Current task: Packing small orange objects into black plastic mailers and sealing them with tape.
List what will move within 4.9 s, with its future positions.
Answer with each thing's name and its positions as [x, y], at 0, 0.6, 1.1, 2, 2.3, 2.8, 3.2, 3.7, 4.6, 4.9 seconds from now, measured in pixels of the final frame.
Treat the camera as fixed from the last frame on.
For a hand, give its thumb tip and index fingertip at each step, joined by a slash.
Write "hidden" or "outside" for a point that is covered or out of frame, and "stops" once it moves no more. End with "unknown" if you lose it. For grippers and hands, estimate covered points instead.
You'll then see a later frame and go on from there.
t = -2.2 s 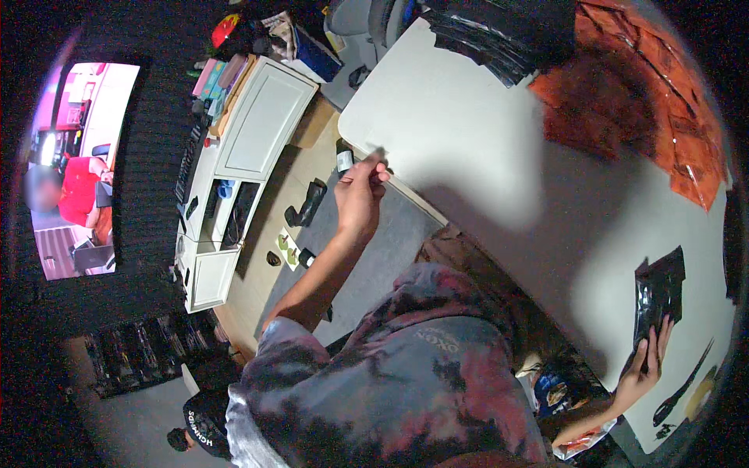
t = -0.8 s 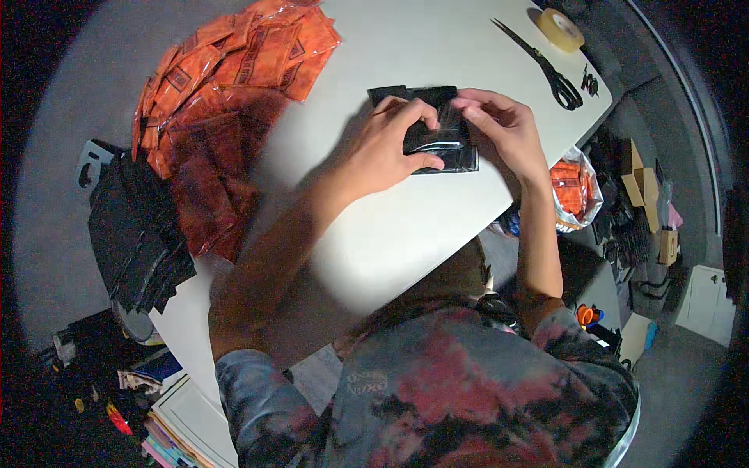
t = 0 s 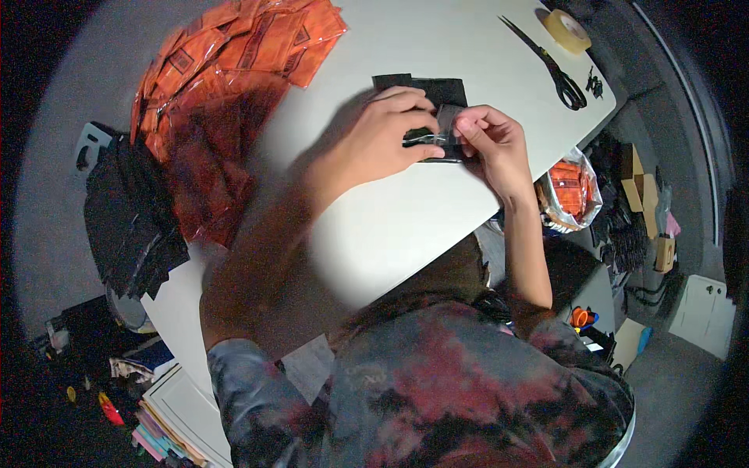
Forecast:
piece of clear tape: [448, 122] [435, 134] [426, 139] [425, 139] [425, 141] [426, 147] hidden hidden hidden hidden
left hand: [433, 152]/[431, 116] [414, 153]/[418, 136] [407, 146]/[426, 110] unknown
right hand: [455, 124]/[450, 125] [446, 131]/[446, 131] [436, 137]/[439, 137] [436, 134]/[441, 138] [434, 136]/[440, 141] [436, 139]/[439, 139] [438, 139]/[446, 131] [429, 169]/[431, 129] [429, 176]/[424, 134] [445, 142]/[440, 124]

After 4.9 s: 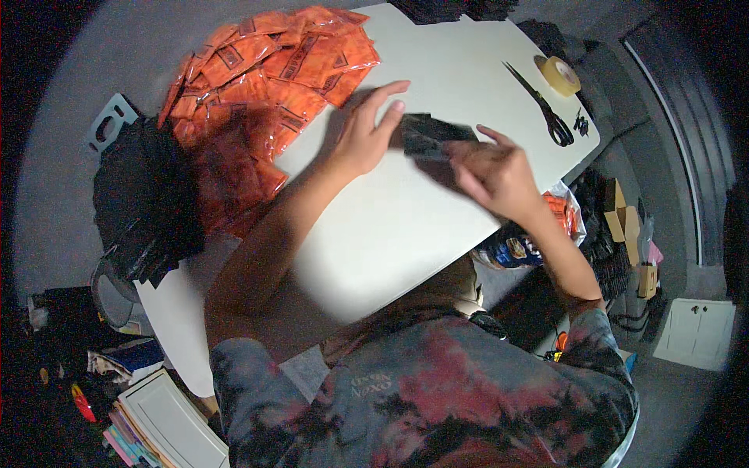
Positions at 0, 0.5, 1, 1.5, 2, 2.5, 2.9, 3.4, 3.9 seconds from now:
black plastic mailer: [438, 137] [435, 165] [460, 173] [462, 173] [453, 171] [464, 162] [486, 190] [567, 144] outside
left hand: [405, 106]/[408, 87] [429, 128]/[428, 85] [467, 169]/[466, 129] [466, 173]/[468, 127] [450, 167]/[455, 117] [462, 171]/[452, 129] [461, 170]/[463, 133] [433, 136]/[421, 97] [431, 135]/[412, 96]
right hand: [460, 166]/[456, 151] [433, 156]/[448, 118] [418, 194]/[421, 151] [421, 197]/[424, 149] [446, 206]/[451, 128] [484, 209]/[482, 179] [520, 211]/[546, 195] [596, 156]/[598, 159] outside

